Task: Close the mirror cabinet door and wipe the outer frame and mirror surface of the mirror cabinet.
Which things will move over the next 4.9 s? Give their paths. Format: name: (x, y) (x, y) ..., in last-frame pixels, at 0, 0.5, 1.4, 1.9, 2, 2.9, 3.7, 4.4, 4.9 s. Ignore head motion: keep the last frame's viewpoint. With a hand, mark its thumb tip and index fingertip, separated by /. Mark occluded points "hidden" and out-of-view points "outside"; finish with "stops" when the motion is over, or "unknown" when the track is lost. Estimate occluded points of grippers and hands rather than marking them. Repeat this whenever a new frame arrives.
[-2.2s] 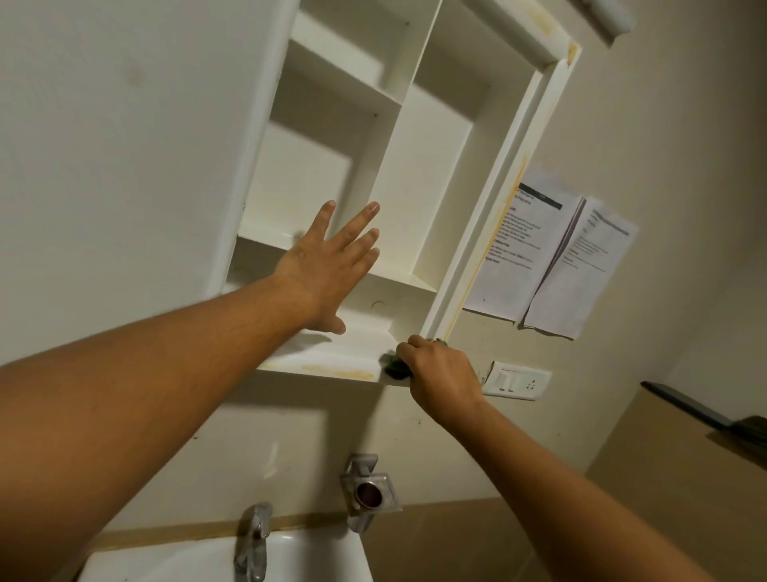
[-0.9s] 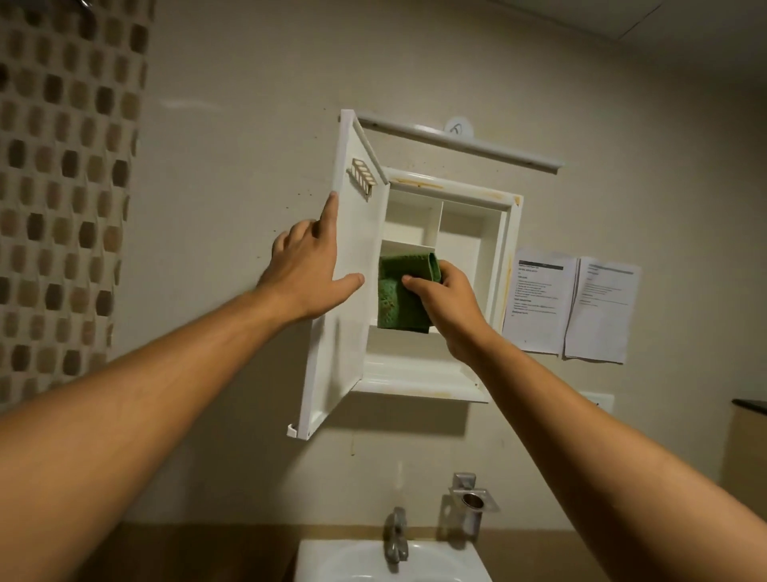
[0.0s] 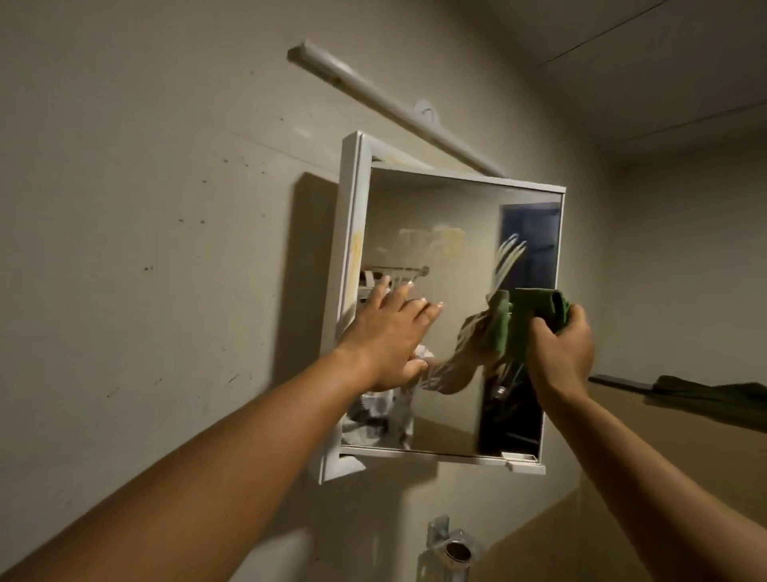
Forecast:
green cleaning cloth: (533, 319) (428, 331) (349, 326) (336, 354) (333, 415) (357, 196) (358, 170) (328, 369) (315, 476)
mirrored cabinet door: (451, 318) (398, 310) stops
left hand: (430, 362)/(439, 299) (368, 284)/(389, 263) (321, 276)/(325, 264) (315, 294)/(321, 279) (309, 311)/(319, 293) (298, 148)/(320, 164) (313, 97)/(336, 114) (290, 235)/(318, 231) (286, 365)/(309, 356)
right hand: (535, 320)/(544, 306) (429, 319)/(438, 308) (347, 321)/(353, 309) (327, 369)/(340, 361) (319, 430)/(331, 421) (347, 171)/(356, 169) (352, 142)/(363, 145) (323, 341)/(337, 331) (313, 458)/(324, 454)

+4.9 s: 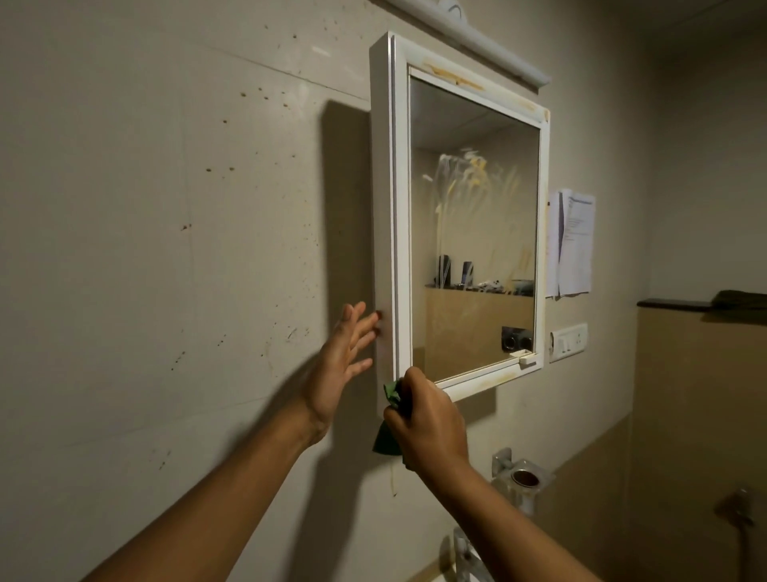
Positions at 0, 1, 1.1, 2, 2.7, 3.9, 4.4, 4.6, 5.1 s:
green cleaning cloth: (392, 419) (396, 265) (395, 264) (398, 405) (426, 225) (411, 56) (495, 89) (435, 72) (429, 56)
left hand: (355, 307)/(368, 300) (343, 252)/(356, 248) (342, 255)/(356, 250) (359, 317)/(368, 307) (389, 209)/(382, 180) outside outside/(405, 10) outside/(403, 8) outside/(399, 3)
right hand: (386, 402)/(398, 397) (389, 281)/(409, 252) (385, 280)/(407, 252) (393, 424)/(402, 401) (455, 215)/(457, 204) (372, 96)/(390, 44) (469, 101)/(491, 66) (424, 100)/(443, 42) (422, 104)/(431, 47)

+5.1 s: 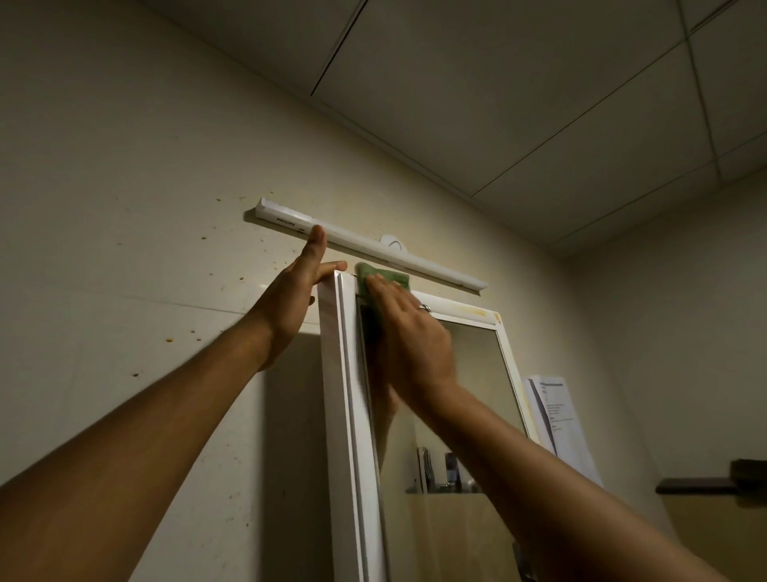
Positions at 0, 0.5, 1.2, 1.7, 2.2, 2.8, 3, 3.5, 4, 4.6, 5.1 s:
green cleaning cloth: (379, 286) (415, 297) (432, 302) (423, 298) (491, 309) (480, 310) (490, 315) (525, 374) (540, 429) (555, 491) (533, 421)
left hand: (321, 225)/(344, 248) (378, 255)/(347, 240) (373, 225)/(371, 245) (385, 229)/(368, 242) (440, 313)/(418, 255) (458, 340)/(456, 279) (466, 342)/(464, 283) (483, 353)/(472, 289) (495, 369)/(495, 316) (505, 403)/(511, 353) (529, 437)/(522, 383)
right hand: (378, 326)/(379, 278) (418, 330)/(410, 290) (431, 320)/(427, 301) (422, 302)/(414, 290) (488, 317)/(480, 308) (486, 323)/(476, 306) (491, 324)/(485, 316) (516, 354)/(517, 352) (544, 435)/(529, 425) (564, 508)/(543, 487) (542, 449)/(532, 430)

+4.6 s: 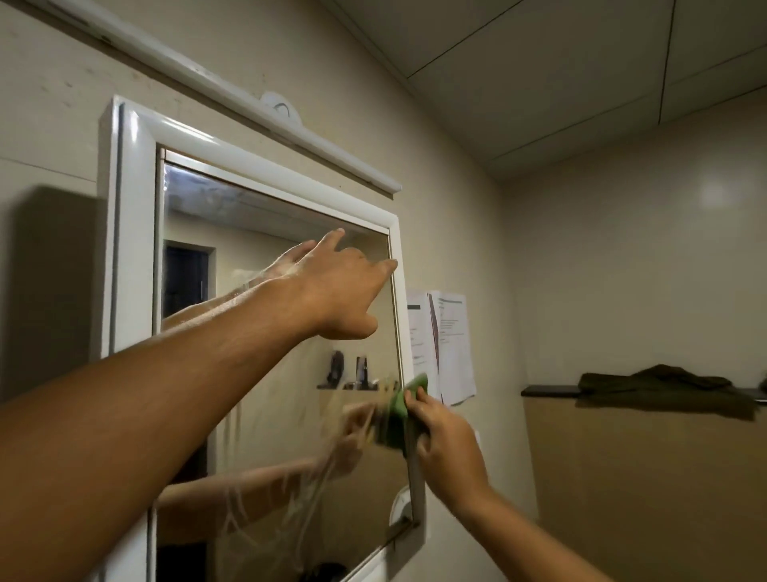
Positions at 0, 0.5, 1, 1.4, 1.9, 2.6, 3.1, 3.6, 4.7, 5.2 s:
green cleaning cloth: (411, 402) (407, 335) (420, 404) (419, 379) (433, 423) (423, 440) (429, 488) (424, 466) (425, 567) outside
left hand: (369, 314)/(391, 261) (389, 352)/(398, 295) (379, 356)/(396, 295) (397, 394)/(412, 333) (398, 419)/(418, 357) (401, 458)/(419, 395) (408, 466)/(424, 400) (401, 468)/(419, 402) (388, 505)/(418, 426) (329, 571)/(371, 477)
right hand: (415, 418)/(400, 399) (409, 363)/(404, 344) (418, 404)/(414, 394) (430, 395)/(422, 374) (436, 424)/(424, 405) (421, 459)/(417, 431) (431, 496)/(424, 484) (422, 485)/(412, 457) (425, 564)/(425, 553) outside

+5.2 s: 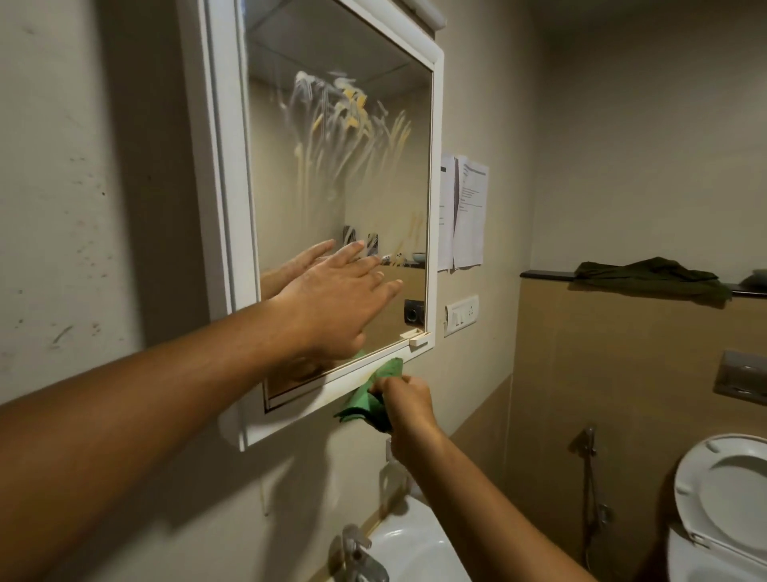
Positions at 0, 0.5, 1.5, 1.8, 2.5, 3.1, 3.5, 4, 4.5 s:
green cleaning cloth: (370, 398) (425, 358) (362, 372) (392, 359) (327, 395) (429, 368) (415, 373) (328, 431) (381, 397)
left hand: (371, 325)/(404, 273) (326, 317)/(347, 280) (329, 317)/(337, 283) (334, 325)/(339, 290) (325, 322)/(332, 290) (324, 324)/(330, 293) (326, 321)/(332, 291) (330, 325)/(335, 296) (263, 318)/(287, 277)
right hand: (376, 394)/(376, 385) (428, 371)/(421, 359) (354, 404)/(352, 369) (393, 397)/(388, 356) (331, 435)/(325, 391) (432, 361)/(438, 362) (410, 364)/(414, 365) (322, 421)/(326, 422) (374, 397)/(375, 377)

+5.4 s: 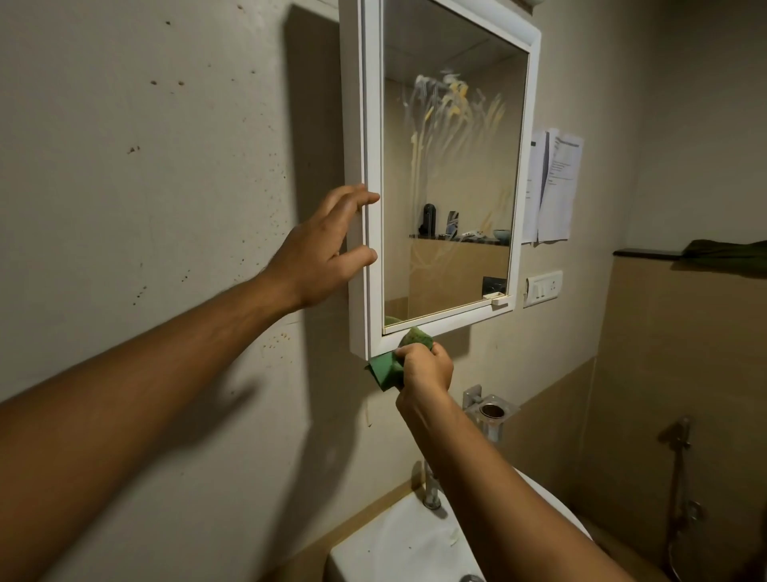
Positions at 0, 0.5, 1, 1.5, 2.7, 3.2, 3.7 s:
green cleaning cloth: (393, 361) (363, 357) (368, 351) (456, 295) outside (435, 25) (451, 51)
left hand: (376, 249)/(376, 195) (379, 253)/(380, 198) (375, 258)/(382, 210) (374, 227)/(383, 199) outside unknown
right hand: (400, 360)/(412, 344) (375, 364)/(380, 354) (372, 365)/(368, 345) (465, 288)/(459, 269) (395, 19)/outside unknown

